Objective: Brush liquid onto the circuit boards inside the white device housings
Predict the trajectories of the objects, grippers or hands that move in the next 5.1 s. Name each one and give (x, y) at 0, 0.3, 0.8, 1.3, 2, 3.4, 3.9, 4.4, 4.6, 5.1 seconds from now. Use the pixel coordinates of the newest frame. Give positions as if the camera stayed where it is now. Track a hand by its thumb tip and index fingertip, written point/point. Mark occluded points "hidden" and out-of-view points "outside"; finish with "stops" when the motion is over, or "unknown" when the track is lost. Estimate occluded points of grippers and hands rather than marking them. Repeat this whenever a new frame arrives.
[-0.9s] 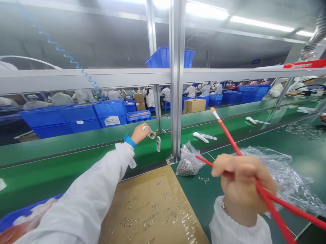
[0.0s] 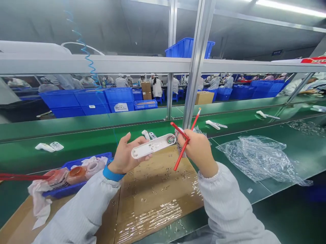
pair of red paintbrushes: (185, 139) (174, 144) (164, 143) (153, 154) (162, 138) (164, 135) (189, 135) (210, 149) (208, 151) (198, 154)
white device housing with circuit board: (154, 146) (155, 163) (131, 139) (111, 135) (120, 138) hidden hidden (147, 151) (149, 155) (144, 149)
left hand: (137, 133)/(147, 144) (162, 156)/(167, 156) (133, 134)/(129, 132) (108, 129)/(105, 128) (120, 133)/(115, 132) unknown
right hand: (179, 135)/(184, 143) (171, 144)/(176, 148) (156, 140)/(161, 145) (151, 158)/(153, 155) (152, 139)/(153, 140) (158, 131)/(159, 134) (182, 127)/(177, 127) (197, 136)/(189, 146) (204, 143)/(195, 154) (193, 155)/(193, 166)

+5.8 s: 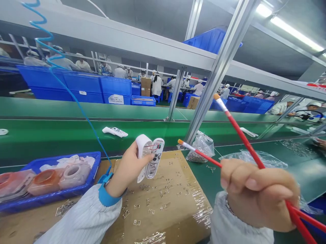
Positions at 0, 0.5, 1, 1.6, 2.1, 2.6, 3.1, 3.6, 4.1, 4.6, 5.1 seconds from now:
pair of red paintbrushes: (260, 174) (229, 177) (238, 182) (193, 188) (187, 188) (211, 170) (248, 163) (305, 167) (294, 170) (256, 170) (155, 171)
white device housing with circuit board: (150, 158) (154, 161) (149, 161) (148, 162) (150, 164) (152, 164) (157, 141) stops
white device housing with circuit board: (115, 131) (115, 131) (115, 131) (115, 131) (115, 131) (115, 131) (115, 131) (177, 128) (174, 129) hidden hidden
left hand: (154, 152)/(148, 147) (158, 157)/(153, 151) (156, 152)/(152, 147) (155, 150)/(152, 146) (158, 153)/(154, 148) (157, 153)/(155, 148) (135, 128)/(124, 120) (164, 130)/(161, 128) (150, 125)/(150, 126) (140, 134)/(140, 130) (109, 128)/(111, 122)
right hand: (267, 186)/(244, 189) (221, 172)/(207, 178) (223, 185)/(215, 185) (187, 195)/(186, 208) (184, 187)/(184, 199) (194, 168)/(205, 172) (226, 154)/(239, 158) (309, 154)/(269, 150) (296, 153)/(253, 142) (245, 155)/(217, 151) (149, 167)/(149, 172)

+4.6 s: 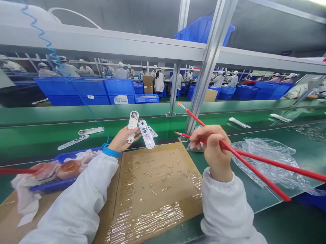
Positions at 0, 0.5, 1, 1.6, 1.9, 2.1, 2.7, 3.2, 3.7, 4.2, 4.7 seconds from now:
pair of red paintbrushes: (227, 147) (157, 160) (152, 163) (160, 155) (155, 158) (154, 158) (151, 164) (145, 171) (156, 168) (209, 153) hidden
white device housing with circuit board: (140, 130) (104, 129) (104, 133) (123, 142) (122, 145) (118, 147) (113, 143) (110, 141) (117, 140) (139, 144) (140, 141)
left hand: (140, 129)/(140, 125) (112, 124)/(113, 119) (118, 126)/(120, 122) (137, 137)/(125, 130) unknown
right hand: (217, 135)/(198, 135) (150, 157)/(151, 161) (149, 164)/(149, 167) (150, 149)/(147, 150) (146, 153)/(143, 154) (145, 154)/(143, 155) (146, 156)/(139, 157) (143, 162)/(135, 160) (146, 160)/(142, 157) (219, 150)/(196, 148) unknown

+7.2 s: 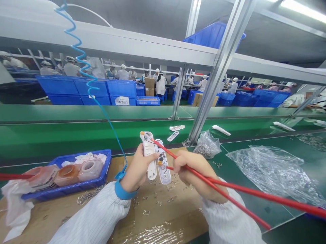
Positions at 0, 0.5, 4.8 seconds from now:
pair of red paintbrushes: (201, 176) (209, 163) (182, 155)
white device housing with circuit board: (156, 158) (158, 160) (184, 130)
right hand: (183, 168)/(180, 177) (187, 155)/(187, 156) (172, 149)/(181, 150)

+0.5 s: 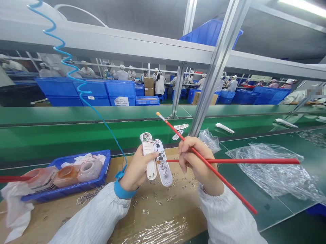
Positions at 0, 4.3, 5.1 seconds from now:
pair of red paintbrushes: (206, 161) (181, 154) (170, 169)
white device housing with circuit board: (156, 159) (183, 129) (183, 129)
white device housing with circuit board: hidden (167, 154) (114, 134)
right hand: (184, 154)/(184, 155) (170, 149)/(180, 149) (164, 169)/(166, 171)

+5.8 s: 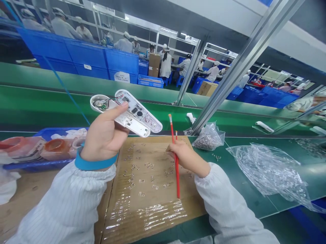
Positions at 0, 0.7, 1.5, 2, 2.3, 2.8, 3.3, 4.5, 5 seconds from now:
pair of red paintbrushes: (176, 156) (190, 153) (188, 151) (214, 145) (272, 154) (286, 160) (283, 196) (297, 182) (293, 183)
white device housing with circuit board: (127, 114) (156, 134) (155, 137) (156, 134) (165, 140) (160, 135) (160, 139) (168, 145) (169, 145)
left hand: (130, 102)/(126, 98) (163, 128)/(156, 126) (165, 132)/(153, 129) (158, 124)/(154, 123) (166, 131)/(164, 128) (168, 133)/(160, 126) (168, 142)/(162, 133) (175, 149)/(169, 141) (178, 153)/(172, 141)
right hand: (169, 152)/(168, 154) (178, 148)/(175, 147) (176, 146)/(177, 149) (202, 135)/(198, 137) (298, 148)/(246, 130) (262, 139)/(264, 138) (285, 200)/(262, 200) (297, 191)/(297, 189) unknown

